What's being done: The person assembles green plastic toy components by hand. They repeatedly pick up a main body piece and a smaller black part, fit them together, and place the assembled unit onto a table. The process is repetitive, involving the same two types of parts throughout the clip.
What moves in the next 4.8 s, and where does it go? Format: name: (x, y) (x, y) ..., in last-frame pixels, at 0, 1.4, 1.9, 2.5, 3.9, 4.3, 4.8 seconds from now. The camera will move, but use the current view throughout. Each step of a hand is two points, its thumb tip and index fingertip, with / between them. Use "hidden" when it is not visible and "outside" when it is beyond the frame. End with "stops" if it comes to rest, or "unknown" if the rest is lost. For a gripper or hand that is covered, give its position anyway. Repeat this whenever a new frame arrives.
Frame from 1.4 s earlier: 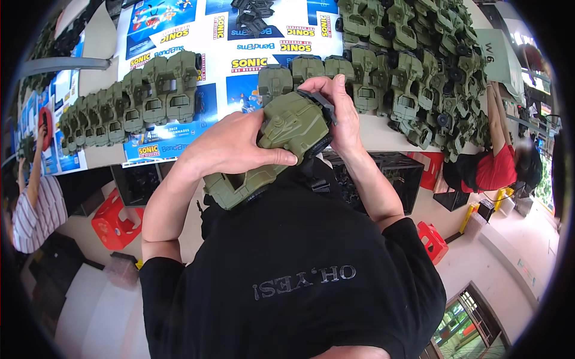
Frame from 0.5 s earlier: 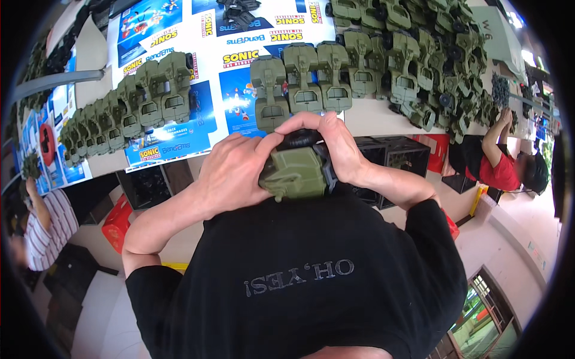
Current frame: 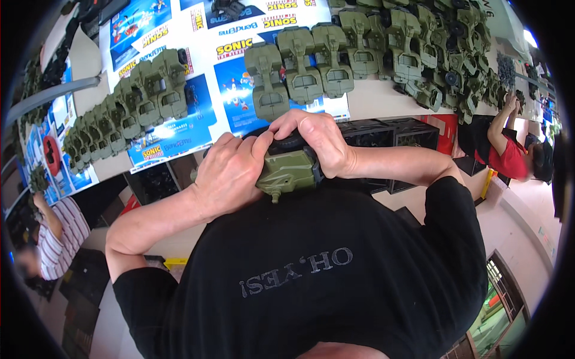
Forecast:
green toy jeep: (274, 171) (498, 74) hidden hidden hidden hidden hidden
green toy jeep: (171, 83) (171, 83) (171, 83) (163, 93) (208, 121) (225, 135) (239, 140)
black plastic bumper: hidden hidden hidden hidden (247, 74) (274, 77) (283, 73)
left hand: (255, 174)/(267, 133) (237, 87)/(224, 79) (216, 106)/(198, 104) (183, 84)/(154, 95) (234, 138)/(231, 95) (252, 142)/(239, 107) (263, 140)/(252, 110)
right hand: (302, 121)/(284, 135) (491, 78)/(502, 80) (479, 66)/(484, 65) (508, 75)/(509, 72) (264, 54)/(258, 69) (277, 30)/(250, 71) (301, 33)/(259, 63)

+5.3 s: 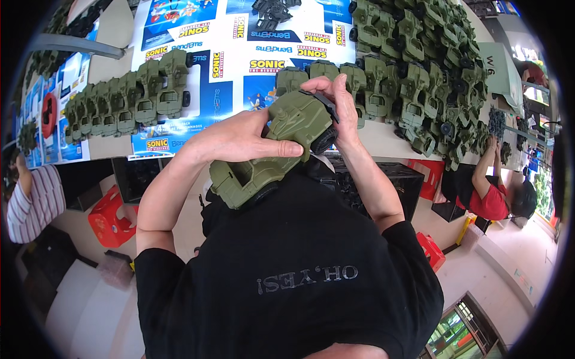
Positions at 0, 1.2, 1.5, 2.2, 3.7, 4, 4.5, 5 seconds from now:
green toy jeep: (274, 151) (286, 171) (284, 189) (309, 47) hidden hidden hidden hidden
green toy jeep: (172, 83) (172, 83) (172, 83) (172, 83) (202, 81) (201, 84) (205, 89) (232, 95)
black plastic bumper: (326, 105) (330, 155) (324, 190) hidden hidden hidden hidden hidden
black plastic bumper: hidden hidden hidden hidden (285, 25) (296, 9) (286, 58) (288, 77)
left hand: (301, 155)/(280, 124) (283, 192)/(277, 144) (269, 198)/(277, 154) (325, 50)/(301, 36) (228, 87)/(196, 66) (219, 77)/(199, 70) (220, 80)/(245, 68) (242, 87)/(270, 68)
right hand: (346, 73)/(302, 88) (331, 106)/(284, 119) (325, 154)/(288, 153) (309, 76)/(335, 43) (286, 32)/(289, 22) (297, 18)/(298, 15) (294, 53)/(288, 53) (291, 58)/(288, 54)

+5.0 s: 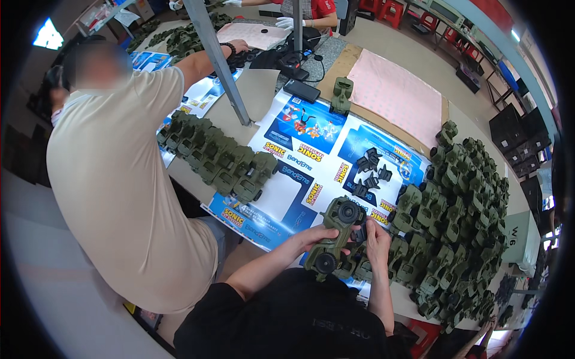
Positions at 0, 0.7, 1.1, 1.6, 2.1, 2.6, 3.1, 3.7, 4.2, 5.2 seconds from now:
green toy jeep: (334, 237) (325, 220) (339, 226) (358, 247) (354, 259) (350, 263) (347, 270) (344, 299) (340, 299) (355, 258)
black plastic bumper: (360, 233) (363, 202) (369, 215) (396, 230) (386, 236) (385, 238) (382, 257) (362, 309) hidden hidden
left hand: (336, 231)/(355, 223) (300, 205)/(339, 195) (325, 232)/(348, 203) (353, 266)/(359, 222) (358, 273)/(350, 240) (362, 273)/(347, 243) (351, 285)/(350, 249) (329, 297)/(357, 279) (325, 293)/(356, 282) (353, 254)/(376, 239)
right hand: (370, 222)/(368, 217) (364, 218)/(373, 197) (360, 232)/(371, 201) (407, 236)/(393, 217) (393, 247)/(387, 225) (392, 246)/(382, 228) (398, 232)/(379, 247) (381, 278)/(354, 278) (376, 286)/(356, 282) (398, 229)/(385, 228)

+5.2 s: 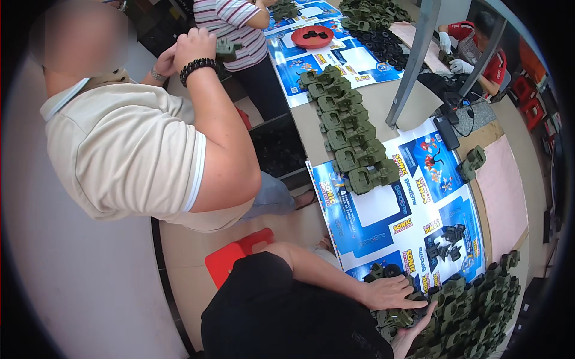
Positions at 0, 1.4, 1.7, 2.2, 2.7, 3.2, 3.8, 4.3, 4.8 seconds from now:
green toy jeep: (395, 303) (425, 276) (427, 277) (483, 280) (481, 272) stops
green toy jeep: (373, 176) (373, 176) (373, 176) (392, 240) (386, 246) (386, 256) (392, 270) (368, 299) (371, 307)
black plastic bumper: hidden (436, 253) (436, 253) (436, 253) (436, 253) (433, 250) (445, 303) (427, 328) (421, 325)
left hand: (398, 299)/(425, 302) (421, 283)/(426, 257) (426, 283)/(430, 260) (407, 259)/(417, 238) (397, 262)/(412, 234) (394, 267)/(413, 242) (398, 294)/(428, 266) (379, 329)/(410, 303) (388, 333)/(403, 308)
right hand: (434, 306)/(426, 297) (386, 289)/(426, 287) (387, 288)/(423, 285) (471, 278)/(483, 283) (473, 266)/(483, 269) (423, 249)/(432, 246) (438, 296)/(441, 288) (426, 332)/(425, 311) (420, 329)/(417, 310)

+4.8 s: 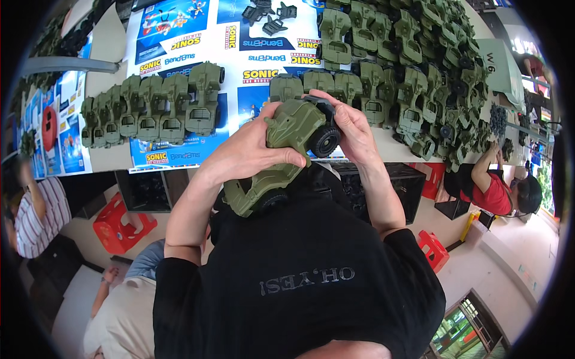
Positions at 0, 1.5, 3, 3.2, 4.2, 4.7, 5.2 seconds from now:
green toy jeep: (279, 157) (287, 183) (350, 28) (384, 26) stops
green toy jeep: outside outside outside outside (248, 64) (231, 133) (227, 128)
black plastic bumper: (323, 109) (328, 173) hidden hidden hidden hidden hidden
black plastic bumper: (274, 27) (274, 27) (274, 27) (274, 27) (274, 27) (274, 27) (283, 42)
left hand: (308, 165)/(294, 117) (292, 221)/(305, 145) (304, 48)/(270, 28) outside (227, 88)/(230, 77) (251, 160)/(236, 108) (254, 144)/(230, 106)
right hand: (341, 104)/(312, 94) (321, 120)/(283, 143) (335, 70)/(361, 44) (374, 45)/(397, 35) (256, 101)/(266, 47) (273, 44)/(271, 33) (290, 33)/(286, 31)

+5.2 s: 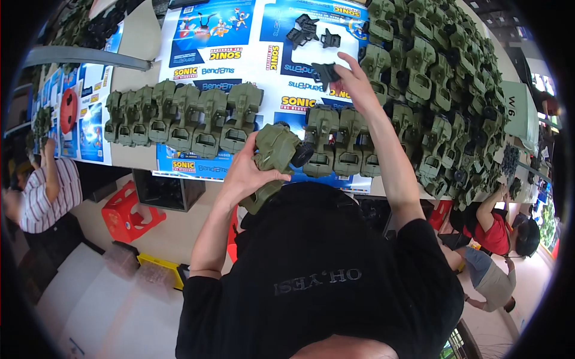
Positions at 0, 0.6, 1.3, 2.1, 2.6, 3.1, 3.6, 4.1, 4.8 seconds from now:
green toy jeep: (271, 165) (313, 204) (302, 211) (309, 238) (319, 251) (302, 222) (297, 204) (381, 140) (425, 154)
black plastic bumper: (326, 74) (342, 165) (346, 169) (348, 214) (345, 251) (332, 202) (328, 183) hidden hidden
left hand: (291, 178)/(271, 135) (317, 214)/(310, 161) (319, 222)/(306, 163) (318, 256)/(310, 198) (312, 264)/(316, 216) (315, 236)/(314, 187) (302, 213)/(309, 155) (396, 139)/(372, 108) (325, 127)/(319, 119)
right hand: (335, 67)/(330, 62) (358, 168)/(339, 156) (363, 132)/(331, 152) (341, 170)/(304, 182) (349, 218)/(313, 207) (336, 164)/(301, 173) (345, 160)/(307, 151) (355, 184)/(400, 158) (397, 146)/(422, 136)

